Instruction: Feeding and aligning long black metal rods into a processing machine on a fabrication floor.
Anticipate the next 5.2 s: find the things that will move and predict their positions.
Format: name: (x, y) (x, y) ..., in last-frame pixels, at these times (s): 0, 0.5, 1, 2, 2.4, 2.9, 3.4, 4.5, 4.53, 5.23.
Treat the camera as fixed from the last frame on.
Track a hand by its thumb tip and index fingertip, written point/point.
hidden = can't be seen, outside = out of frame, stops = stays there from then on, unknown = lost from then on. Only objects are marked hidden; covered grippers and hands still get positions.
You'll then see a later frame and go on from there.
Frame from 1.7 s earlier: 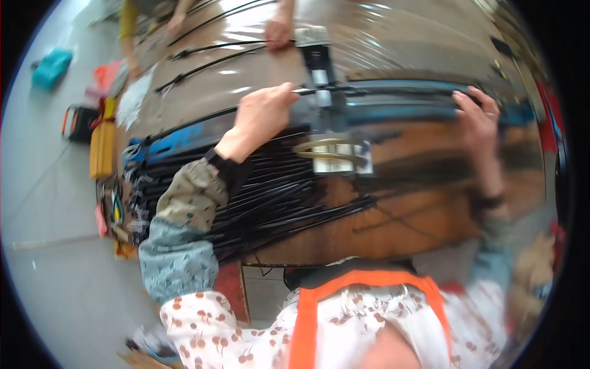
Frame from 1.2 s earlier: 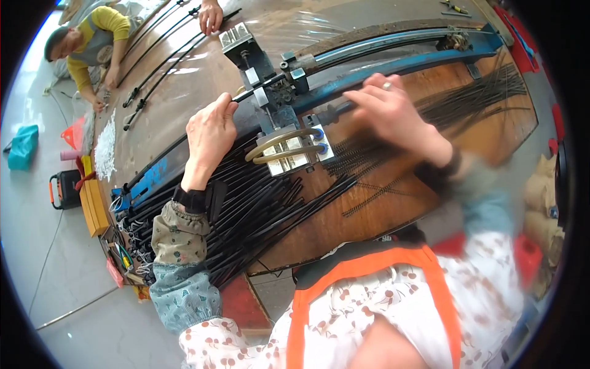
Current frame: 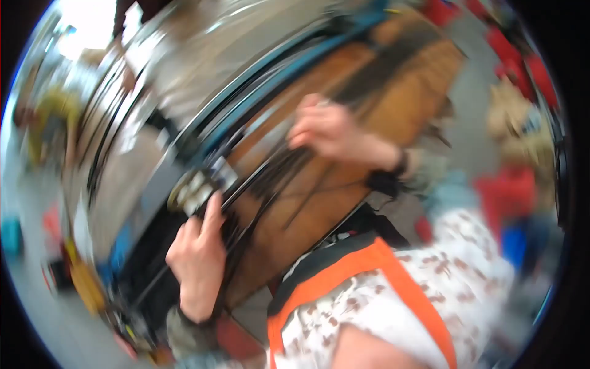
black metal rod with end fitting: (198, 231) (162, 193) (72, 239) (125, 238) (150, 189) (153, 197) (148, 200) hidden hidden (114, 104)
black metal rod with end fitting: hidden hidden hidden (201, 292) (201, 292) (201, 292) (201, 292) (199, 284) (195, 273) (128, 220)
long thin coil spring: (336, 106) (367, 89) (159, 62) (219, 85) (265, 68) (255, 79) (263, 62) hidden hidden hidden
long thin coil spring: hidden hidden hidden hidden hidden hidden hidden (324, 142) (340, 133) (345, 99)
left hand: (215, 223)/(219, 196) (186, 181)/(208, 141) (61, 233)/(56, 227) (113, 228)/(110, 220) (160, 166)/(155, 173) (163, 166)/(161, 171) (163, 166)/(160, 173) (232, 253)/(228, 232) (223, 249)/(221, 228) (173, 195)/(186, 159)
right hand: (297, 140)/(302, 138) (289, 123)/(280, 98) (233, 85)/(229, 82) (288, 41)/(283, 42) (322, 27)/(323, 26) (314, 40)/(301, 34) (278, 124)/(264, 111) (292, 171)/(287, 164) (298, 162)/(294, 158) (298, 123)/(290, 109)

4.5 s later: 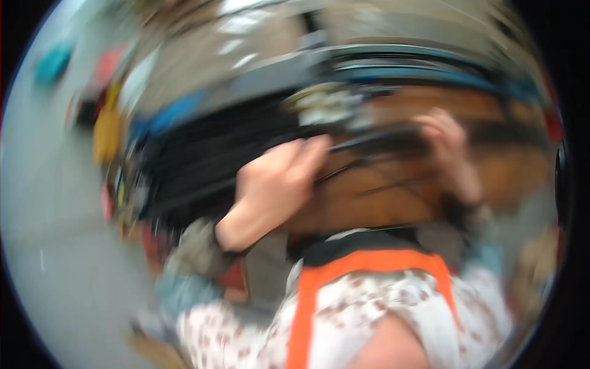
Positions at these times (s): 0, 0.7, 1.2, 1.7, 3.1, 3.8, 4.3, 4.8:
black metal rod with end fitting: (267, 171) (244, 69) (136, 79) (139, 121) (211, 87) (216, 91) (206, 61) (234, 17)
black metal rod with end fitting: (263, 208) (263, 208) (263, 208) (263, 208) (263, 208) (263, 208) (263, 208) (249, 223)
long thin coil spring: (461, 132) (479, 110) outside outside (403, 57) (412, 58) hidden hidden
left hand: (302, 165)/(316, 143) (298, 79)/(340, 56) (155, 52)/(149, 44) (143, 112)/(140, 105) (273, 69)/(267, 71) (262, 73)/(252, 77) (246, 55)/(241, 54) (301, 196)/(305, 173)
right hand: (416, 131)/(413, 126) (436, 100)/(442, 86) (402, 64)/(400, 60) (280, 56)/(286, 53) (465, 64)/(467, 63) (390, 112)/(387, 96) (359, 147)/(361, 132) (358, 170)/(357, 154)

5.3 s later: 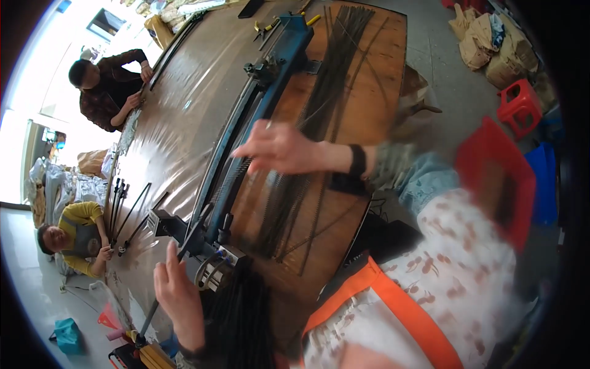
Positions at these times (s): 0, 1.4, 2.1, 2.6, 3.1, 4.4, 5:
black metal rod with end fitting: (168, 275) (170, 359) (174, 297) (174, 297) (174, 297) (159, 300) (159, 300)
black metal rod with end fitting: hidden hidden hidden hidden hidden (245, 344) (264, 341)
long thin coil spring: (263, 143) (149, 204) (225, 151) (201, 193) (216, 160) hidden hidden
black valve lever handle: (227, 224) (227, 224) (227, 224) (227, 224) (230, 233) (216, 240) (216, 240)
left hand: (181, 266)/(176, 241) (158, 344)/(151, 340) (181, 264)/(182, 269) (177, 268)/(179, 271) (176, 270)/(176, 275) (244, 321)/(241, 323) (277, 320)/(271, 317)
right hand: (244, 181)/(235, 166) (194, 195)/(196, 200) (243, 95)/(243, 93) (236, 167)/(222, 166) (241, 223)/(228, 221) (276, 270)/(273, 266) (289, 279)/(282, 276)

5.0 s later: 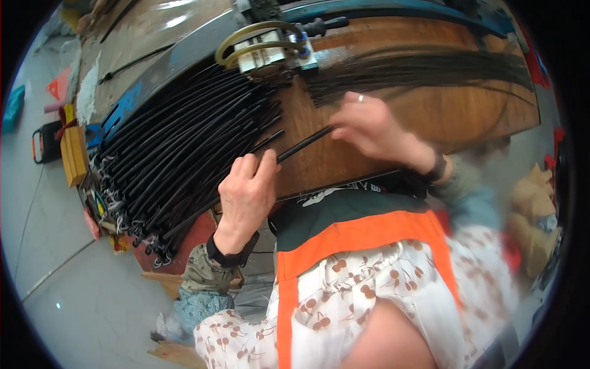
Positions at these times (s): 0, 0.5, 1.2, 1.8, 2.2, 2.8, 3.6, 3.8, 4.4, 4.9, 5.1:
black metal rod with end fitting: (244, 180) (228, 199) (259, 199) (259, 199) (259, 199) (259, 199) (259, 199) (259, 199) (259, 199) hidden hidden
black metal rod with end fitting: hidden hidden (202, 174) (257, 189) (262, 191) (272, 182) (272, 182) (272, 182) (272, 182) hidden hidden
black metal rod with end fitting: hidden hidden hidden hidden hidden (216, 170) (244, 176) (249, 178) (273, 171) hidden hidden
black metal rod with end fitting: hidden hidden hidden hidden hidden hidden hidden hidden hidden (229, 176) (257, 181)
left hand: (274, 165)/(274, 156) (295, 175)/(297, 167) (224, 153)/(217, 148) (290, 171)/(291, 156) (306, 168)/(301, 158) (227, 167)/(233, 149) (256, 174)/(266, 153) (258, 177)/(269, 154) (269, 161)/(265, 151) (248, 162)/(246, 154) (271, 172)/(274, 154)
right hand: (338, 132)/(338, 123) (352, 140)/(349, 127) (339, 138)/(339, 131) (338, 148)/(329, 133) (346, 109)/(325, 97) (349, 114)/(331, 93) (328, 134)/(321, 112) (327, 139)/(322, 122) (353, 88)/(348, 80) (340, 109)/(332, 95) (330, 134)/(324, 121)

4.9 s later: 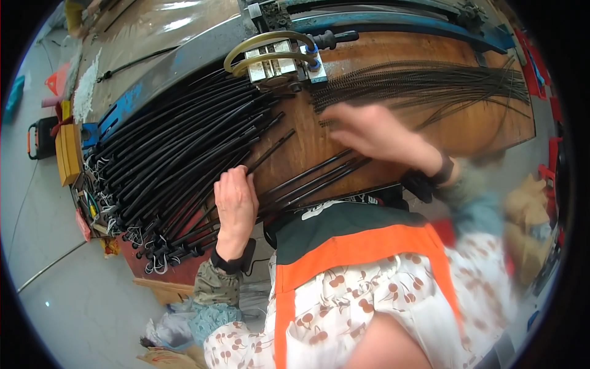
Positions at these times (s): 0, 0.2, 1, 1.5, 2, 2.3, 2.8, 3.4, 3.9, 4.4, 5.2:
black metal rod with end fitting: (229, 189) (258, 195) (259, 200) hidden hidden hidden hidden hidden hidden hidden hidden
black metal rod with end fitting: hidden hidden (208, 194) (264, 193) (269, 195) hidden hidden hidden hidden hidden hidden
black metal rod with end fitting: hidden hidden hidden hidden hidden (219, 173) (223, 177) (261, 184) (266, 196) hidden hidden
black metal rod with end fitting: hidden hidden hidden hidden hidden hidden hidden (220, 189) (220, 189) (221, 188) (270, 179)
left hand: (249, 176)/(247, 168) (273, 186)/(277, 169) (235, 178)/(229, 174) (294, 179)/(293, 170) (318, 169)/(320, 160) (263, 158)/(255, 146) (259, 158)/(253, 153) (287, 174)/(284, 171) (313, 175)/(315, 168) (252, 168)/(250, 158) (284, 165)/(282, 161)
right hand: (344, 126)/(336, 112) (333, 150)/(328, 137) (349, 122)/(343, 118) (340, 152)/(335, 141) (346, 156)/(337, 145) (349, 121)/(348, 118) (337, 135)/(335, 125) (341, 153)/(340, 139) (349, 159)/(335, 152) (346, 111)/(343, 108) (343, 138)/(338, 128)

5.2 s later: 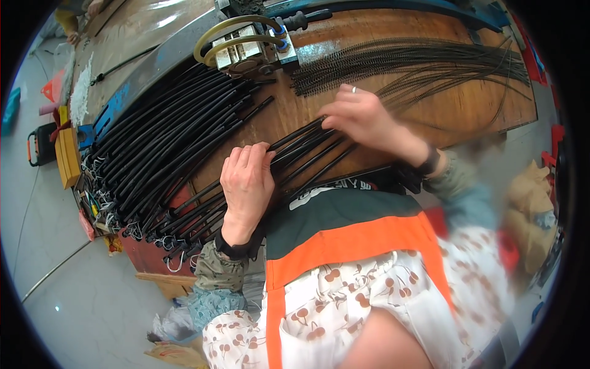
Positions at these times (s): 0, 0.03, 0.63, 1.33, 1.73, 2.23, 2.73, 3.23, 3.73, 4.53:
bundle of black metal rods: hidden hidden (250, 185) (239, 184) (253, 175) (258, 65) (290, 20) (301, 17) (301, 37) (302, 74)
bundle of long coil springs: hidden hidden (429, 83) (428, 106) (430, 84) (435, 53) (452, 47) (468, 36) (455, 59) (446, 50)
left hand: (269, 152)/(266, 149) (270, 153)/(268, 150) (302, 169)/(295, 132) (304, 151)/(302, 140) (303, 155)/(291, 146) (302, 60)/(290, 47) (328, 23)/(322, 10) (342, 29)/(322, 13) (356, 46)/(342, 27) (353, 76)/(333, 59)
right hand: (328, 122)/(322, 112) (329, 123)/(323, 112) (374, 123)/(354, 104) (367, 111)/(364, 106) (353, 113)/(355, 109) (375, 34)/(379, 28) (406, 31)/(401, 14) (432, 24)/(439, 21) (422, 50)/(419, 36) (415, 57)/(419, 53)

